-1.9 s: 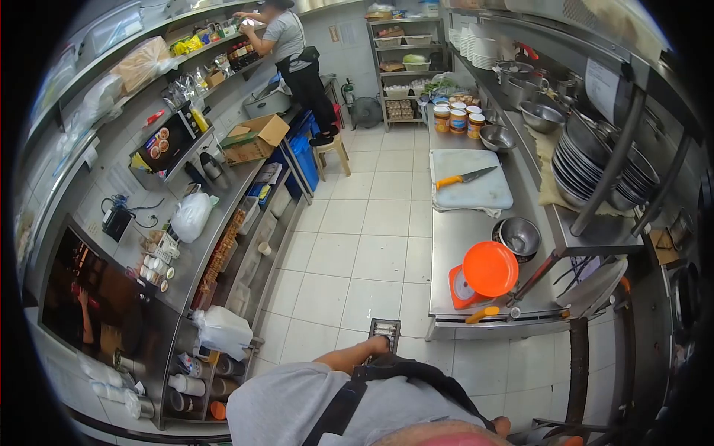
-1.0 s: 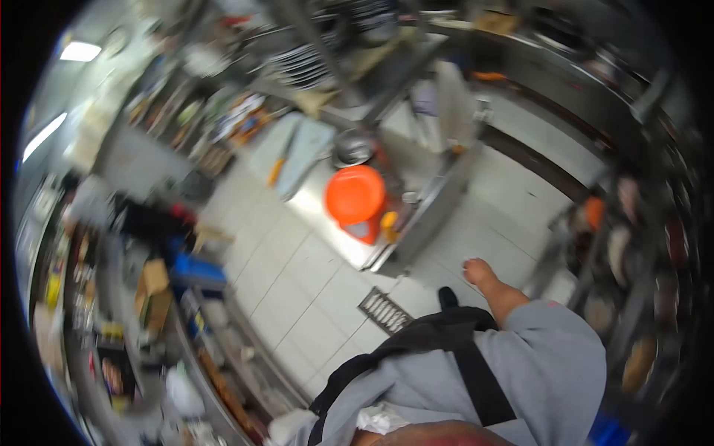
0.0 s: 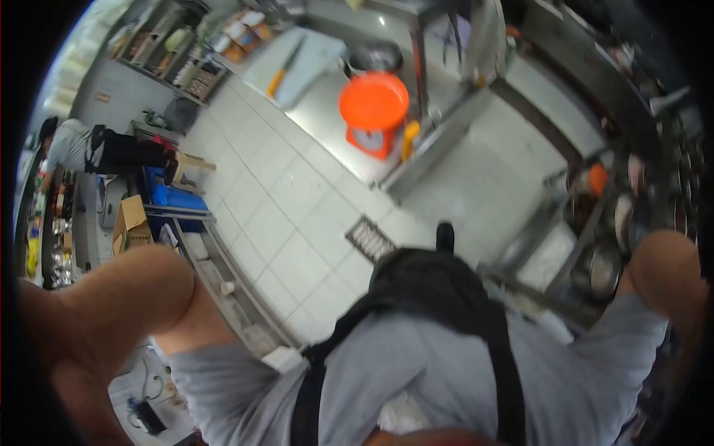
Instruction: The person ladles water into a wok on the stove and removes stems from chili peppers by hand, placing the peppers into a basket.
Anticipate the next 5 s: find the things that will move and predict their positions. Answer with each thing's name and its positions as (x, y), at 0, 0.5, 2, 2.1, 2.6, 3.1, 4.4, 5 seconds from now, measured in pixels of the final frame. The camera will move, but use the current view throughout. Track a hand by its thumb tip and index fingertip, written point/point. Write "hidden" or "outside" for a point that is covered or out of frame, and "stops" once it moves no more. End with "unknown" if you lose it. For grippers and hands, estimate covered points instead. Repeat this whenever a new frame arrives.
left hand: outside (139, 406)/(108, 383) unknown

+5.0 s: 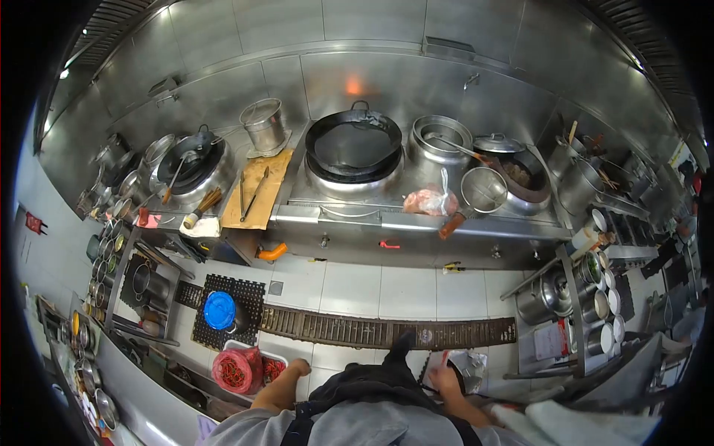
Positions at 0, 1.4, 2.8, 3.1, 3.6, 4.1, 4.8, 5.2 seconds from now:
metal ladle with wooden handle: (459, 147) (459, 147) (445, 134) (428, 128) (418, 134) (455, 148) (446, 137) (420, 140)
left hand: (307, 368)/(305, 368) (344, 156)/(343, 153) (373, 178)/(375, 172) (383, 194)/(384, 190) (376, 192)/(376, 187) (378, 193)/(377, 189) (381, 194)/(382, 190) (382, 190)/(383, 186)
right hand: (431, 370)/(432, 372) (459, 144)/(458, 137) (455, 136)/(447, 136) (447, 127)/(437, 129) (430, 143)/(429, 136) (450, 148)/(454, 146) (454, 133)/(450, 134) (434, 132)/(428, 132)

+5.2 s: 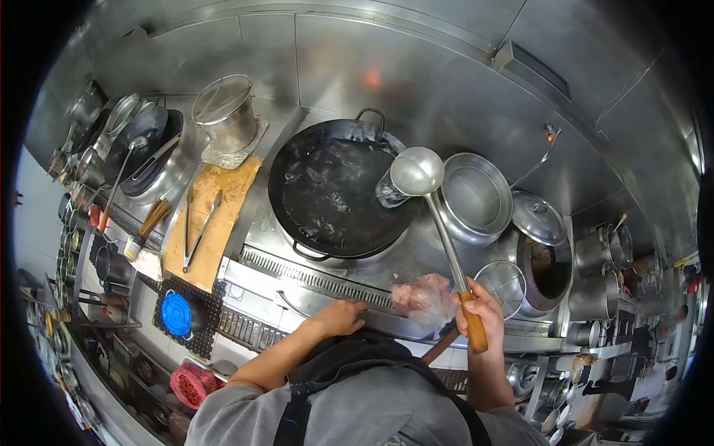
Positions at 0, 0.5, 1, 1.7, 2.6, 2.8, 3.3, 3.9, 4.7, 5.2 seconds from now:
metal ladle with wooden handle: (445, 240) (485, 229) (502, 238) (502, 238) (502, 238) (502, 238) hidden hidden hidden hidden
left hand: (362, 320)/(366, 305) (359, 327)/(360, 311) (400, 328)/(408, 314) (455, 428)/(463, 419) (217, 380)/(217, 379) (214, 405)/(215, 406) (240, 415)/(244, 415) (218, 409)/(222, 408) (205, 395)/(211, 393) (202, 403)/(207, 403)
right hand: (474, 301)/(464, 275) (488, 273)/(492, 260) (514, 360)/(526, 357) (431, 433)/(430, 432) (380, 374)/(383, 368) (304, 363)/(308, 353) (208, 331)/(206, 325) (154, 320)/(153, 316) (124, 379)/(125, 377) (134, 388)/(137, 388)

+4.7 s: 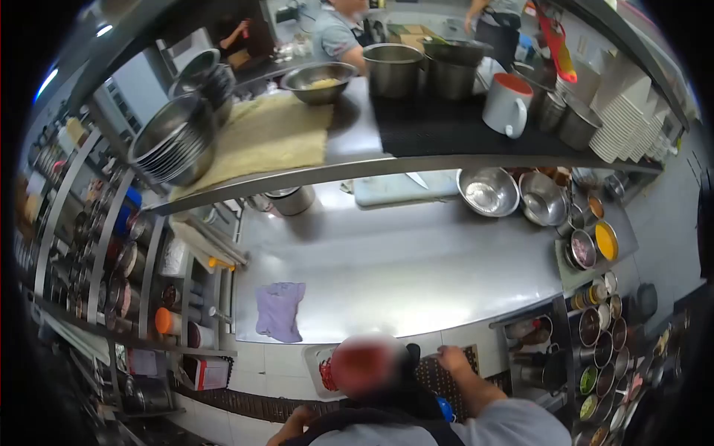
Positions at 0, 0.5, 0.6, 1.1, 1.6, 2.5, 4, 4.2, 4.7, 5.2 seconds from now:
left hand: (318, 407)/(317, 407) (313, 405)/(311, 401) (304, 413)/(302, 408) (326, 426)/(325, 423) (391, 423)/(397, 422) (379, 401)/(380, 398) (360, 367)/(358, 366) (361, 368)/(360, 367) (343, 368)/(342, 368) (354, 370)/(355, 370)
right hand: (435, 354)/(439, 351) (406, 370)/(405, 368) (398, 380)/(400, 376) (378, 410)/(376, 401) (402, 403)/(401, 398) (397, 370)/(395, 370) (394, 373)/(393, 369) (374, 373)/(374, 368) (356, 368)/(355, 368) (370, 376)/(365, 377)

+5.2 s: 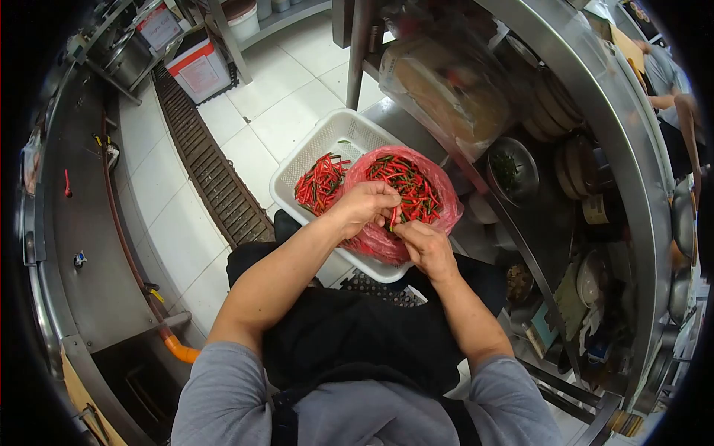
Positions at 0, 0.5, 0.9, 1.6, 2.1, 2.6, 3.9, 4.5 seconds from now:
handful of red chili peppers: (394, 215) (388, 213) (390, 217) (398, 228) (377, 229) (366, 215) (390, 206) (367, 180)
left hand: (398, 193)/(397, 196) (393, 202)/(392, 203) (394, 212)/(398, 200) (402, 224)/(403, 214) (391, 207)/(390, 213) (373, 201)/(379, 198) (392, 193)/(395, 193) (369, 158)/(377, 163)
right hand: (405, 235)/(399, 227) (397, 227)/(395, 225) (392, 223)/(387, 232) (410, 229)/(404, 232) (408, 243)/(405, 235) (524, 151)/(523, 137) (402, 216)/(396, 215) (428, 187)/(425, 183)

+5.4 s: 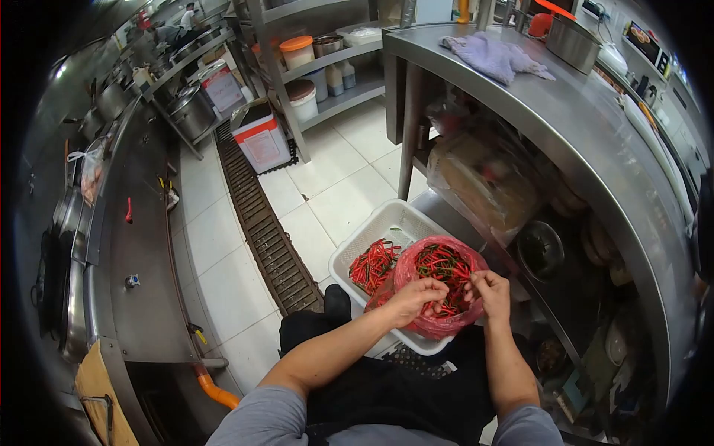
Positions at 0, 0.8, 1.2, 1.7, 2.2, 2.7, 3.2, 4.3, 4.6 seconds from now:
handful of red chili peppers: (435, 299) (430, 298) (424, 286) (433, 283) (427, 288) (438, 280) (423, 287) hidden hidden
left hand: (443, 286)/(445, 287) (441, 299)/(437, 298) (434, 289)/(433, 284) (437, 287)/(436, 282) (433, 271)/(433, 275) (439, 276)/(439, 272) (430, 271)/(431, 275) (370, 236)/(370, 228) (372, 237)/(372, 229)
right hand: (474, 274)/(469, 277) (466, 276)/(467, 270) (451, 287)/(449, 288) (446, 290)/(442, 292) (447, 291)/(443, 290) (447, 289)/(443, 290) (442, 297)/(439, 290) (457, 269)/(458, 262) (442, 274)/(448, 271)

